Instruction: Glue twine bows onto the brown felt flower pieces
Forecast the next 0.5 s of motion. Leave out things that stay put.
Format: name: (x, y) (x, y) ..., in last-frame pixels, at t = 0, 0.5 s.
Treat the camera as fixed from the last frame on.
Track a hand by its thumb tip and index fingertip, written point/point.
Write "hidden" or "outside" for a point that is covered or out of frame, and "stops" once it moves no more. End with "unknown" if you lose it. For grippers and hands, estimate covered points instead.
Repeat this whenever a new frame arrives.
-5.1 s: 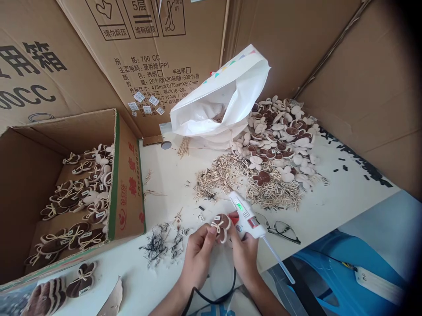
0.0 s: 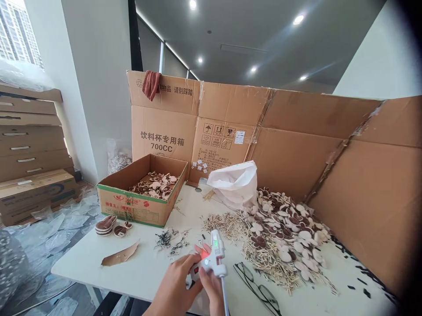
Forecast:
white hot glue gun: (216, 254) (187, 241)
left hand: (203, 277)/(206, 266) (184, 255)/(176, 253)
right hand: (201, 264)/(197, 248) (249, 300)/(246, 300)

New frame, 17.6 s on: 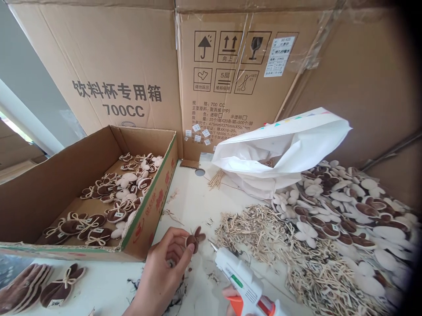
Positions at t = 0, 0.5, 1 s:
plain brown felt piece: (194, 241) (197, 258) (197, 258)
left hand: (193, 244)/(189, 239) (199, 231)/(201, 231) (207, 223)/(212, 232)

